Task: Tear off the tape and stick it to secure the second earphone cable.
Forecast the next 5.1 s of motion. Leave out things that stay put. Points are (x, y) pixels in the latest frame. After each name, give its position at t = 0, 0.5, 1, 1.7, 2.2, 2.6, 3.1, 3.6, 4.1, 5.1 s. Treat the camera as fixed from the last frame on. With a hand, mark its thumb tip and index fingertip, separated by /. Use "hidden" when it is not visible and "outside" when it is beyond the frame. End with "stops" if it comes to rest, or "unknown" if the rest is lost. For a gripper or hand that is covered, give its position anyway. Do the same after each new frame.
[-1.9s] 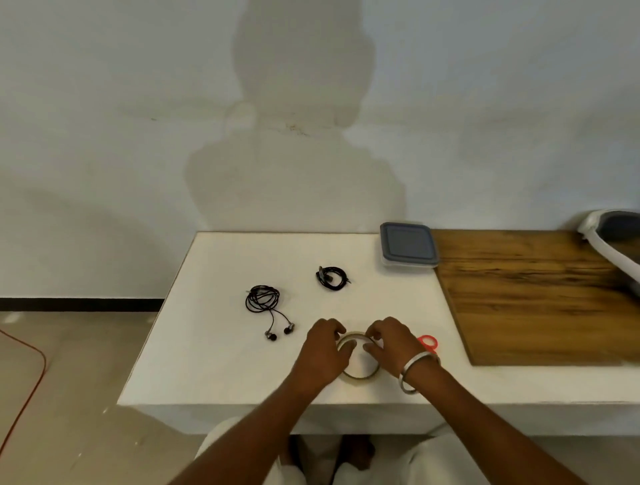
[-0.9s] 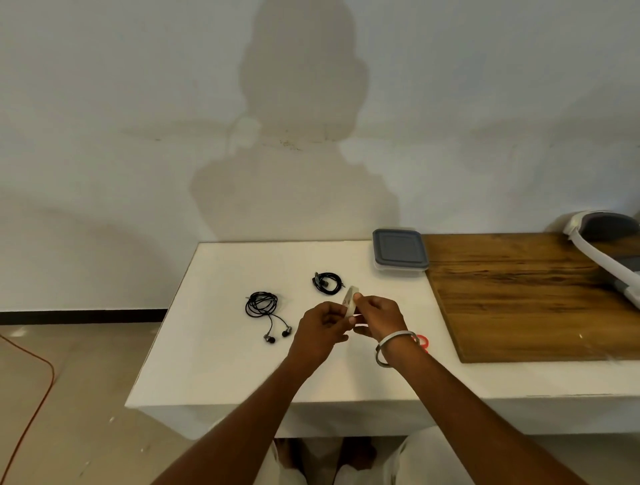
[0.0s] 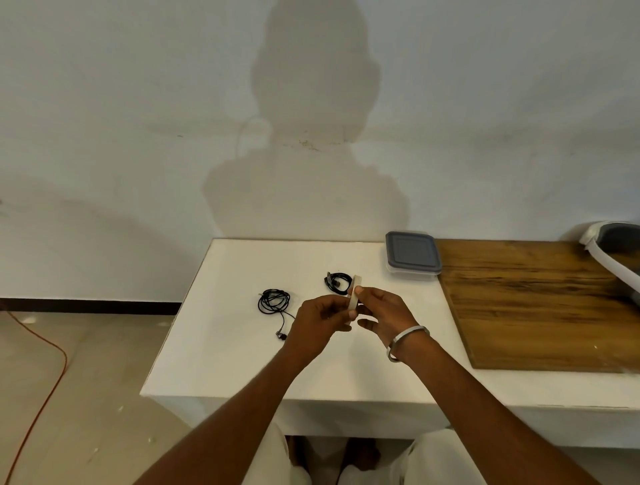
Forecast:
roll of clear tape: (354, 295) (349, 297) (352, 301) (347, 305) (348, 337) (347, 341) (358, 345) (360, 339) (337, 330) (340, 336)
left hand: (353, 312)/(356, 304) (353, 323)/(357, 308) (345, 327)/(352, 320) (333, 292)/(343, 276) (346, 312)/(344, 322) (333, 323)/(346, 330) (341, 336)/(357, 336) (353, 358)/(344, 317) (329, 334)/(321, 317) (329, 334)/(326, 321)
right hand: (356, 290)/(349, 292) (357, 290)/(346, 297) (361, 281)/(350, 294) (353, 280)/(353, 298) (356, 312)/(348, 321) (362, 316)/(356, 329) (375, 327)/(363, 333) (378, 329)/(362, 338) (349, 346)/(344, 335) (354, 346)/(350, 341)

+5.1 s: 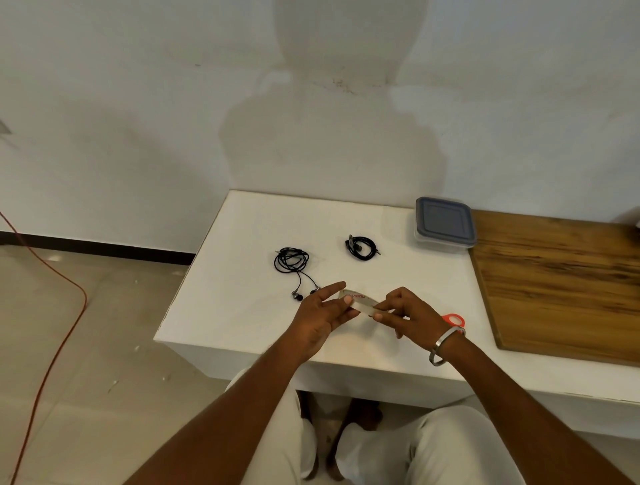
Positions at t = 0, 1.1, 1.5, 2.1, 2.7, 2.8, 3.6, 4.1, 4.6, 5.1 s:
left hand: (349, 299)/(346, 286) (365, 310)/(365, 309) (362, 306)/(362, 306) (362, 307)/(362, 307) (356, 303)/(359, 307) (366, 306)/(361, 306) (362, 293)/(357, 301) (354, 297)/(355, 308) (344, 291)/(348, 302) (351, 286)/(357, 296)
right hand: (375, 314)/(370, 309) (383, 316)/(370, 312) (368, 314)/(367, 318) (370, 316)/(366, 321) (380, 315)/(366, 317) (374, 313)/(363, 315) (372, 301)/(371, 311) (385, 310)/(367, 311) (373, 304)/(368, 316) (370, 301)/(363, 310)

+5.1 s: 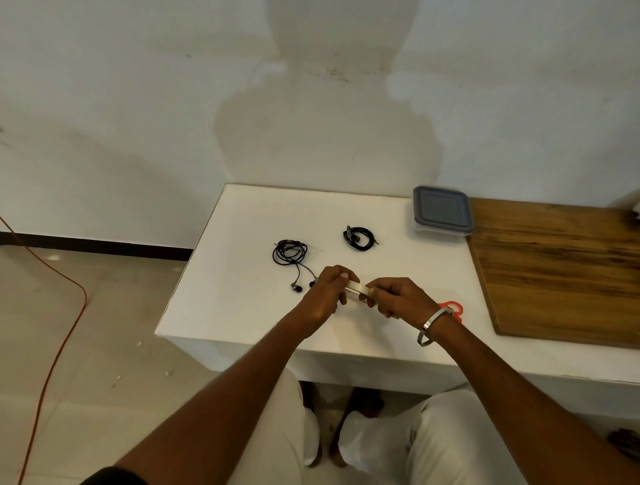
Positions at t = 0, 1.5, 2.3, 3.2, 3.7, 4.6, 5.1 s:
roll of clear tape: (356, 291) (357, 295) (354, 296) (374, 284) (384, 278) (370, 283) (371, 289)
red-handled scissors: (450, 309) (450, 309) (450, 309) hidden hidden (453, 315) (433, 306)
left hand: (349, 275)/(356, 285) (353, 277)/(353, 293) (350, 274)/(348, 293) (376, 293)/(377, 293) (407, 290)/(399, 290) (409, 299)/(413, 285) (409, 297)/(407, 280)
right hand: (369, 290)/(362, 299) (368, 289)/(365, 299) (377, 293)/(359, 291) (401, 284)/(398, 277) (408, 292)/(406, 287) (453, 318)/(462, 303) (430, 308)/(449, 307)

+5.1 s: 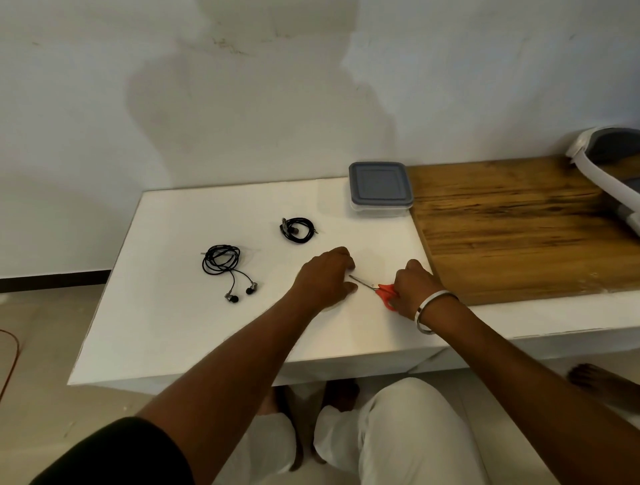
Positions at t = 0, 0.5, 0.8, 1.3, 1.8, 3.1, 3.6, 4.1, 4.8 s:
red-handled scissors: (381, 291) (374, 288) (372, 284) (361, 281) (353, 277) (363, 276) stops
left hand: (355, 286)/(352, 267) (345, 288)/(350, 265) (348, 287)/(357, 262) (340, 285)/(354, 258) (336, 280)/(350, 259) (324, 252)/(327, 250) (328, 252)/(330, 248) (310, 222)/(297, 224) (289, 226)/(291, 224)
right hand: (379, 293)/(399, 288) (375, 291)/(398, 299) (369, 308)/(395, 300) (358, 295)/(380, 295) (350, 291)/(373, 295) (379, 269)/(385, 259) (328, 261)/(332, 246) (326, 216)/(325, 217) (301, 229)/(298, 230)

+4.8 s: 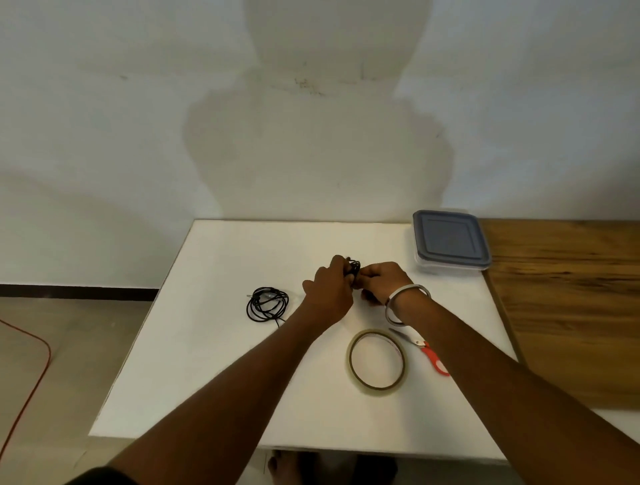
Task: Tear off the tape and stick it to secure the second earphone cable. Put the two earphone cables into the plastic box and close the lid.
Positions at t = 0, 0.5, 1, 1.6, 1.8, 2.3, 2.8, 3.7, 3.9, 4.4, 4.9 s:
tightly coiled black earphones: (356, 275) (352, 280) (349, 287) (331, 300) (314, 304) (286, 298) (281, 298) stops
clear plastic box: (450, 264) (450, 264) (450, 264) (450, 264) (450, 264) (450, 264) (450, 264) (375, 271) (332, 308) (312, 354) (313, 349)
gray square lid: (451, 238) (451, 238) (451, 238) (451, 238) (451, 238) (451, 238) (451, 238) (376, 252) (330, 289) (310, 331) (312, 332)
left hand: (345, 275)/(346, 272) (339, 284)/(345, 282) (337, 280)/(342, 285) (317, 285)/(318, 288) (299, 292)/(299, 294) (276, 286)/(273, 281) (349, 263)/(355, 256) (337, 270)/(335, 272) (293, 310)/(296, 311) (266, 357)/(270, 343) (273, 365)/(274, 351)
right hand: (358, 281)/(354, 280) (354, 281)/(358, 284) (349, 281)/(349, 276) (326, 285)/(331, 287) (314, 287)/(317, 292) (291, 285)/(294, 278) (441, 246)/(437, 244) (407, 268)/(412, 261) (368, 307)/(374, 289) (349, 352)/(359, 322) (278, 369)/(287, 344)

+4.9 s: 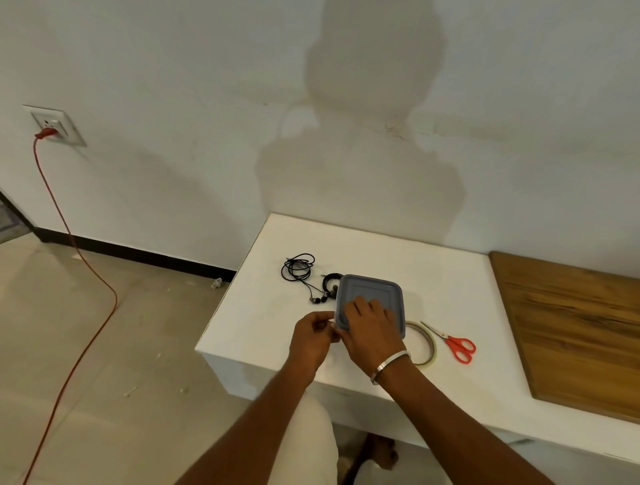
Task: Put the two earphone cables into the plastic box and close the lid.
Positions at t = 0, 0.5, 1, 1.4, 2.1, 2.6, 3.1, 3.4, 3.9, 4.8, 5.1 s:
loosely coiled black earphones: (298, 269) (298, 269) (298, 269) (298, 269) (298, 269) (298, 269) (299, 262) (313, 234) (387, 233) (424, 273) (398, 288)
tightly coiled black earphones: (332, 285) (332, 285) (332, 285) (332, 285) (341, 292) (340, 293) (339, 294) (332, 293) (324, 269) (371, 325) (372, 324)
gray square lid: (370, 305) (425, 271) (461, 296) (445, 293) stops
left hand: (335, 326)/(335, 318) (328, 324)/(332, 315) (316, 314)/(327, 310) (335, 273)/(338, 262) (333, 288)/(337, 277) unknown
right hand: (339, 329)/(347, 313) (446, 251)/(444, 255) (499, 301)/(495, 310) (483, 307)/(484, 307) (358, 236)/(351, 238) (297, 259)/(295, 255) (298, 254)/(295, 250) (318, 225)/(312, 219) (391, 221)/(387, 215) (424, 261)/(418, 252) (398, 272)/(388, 264)

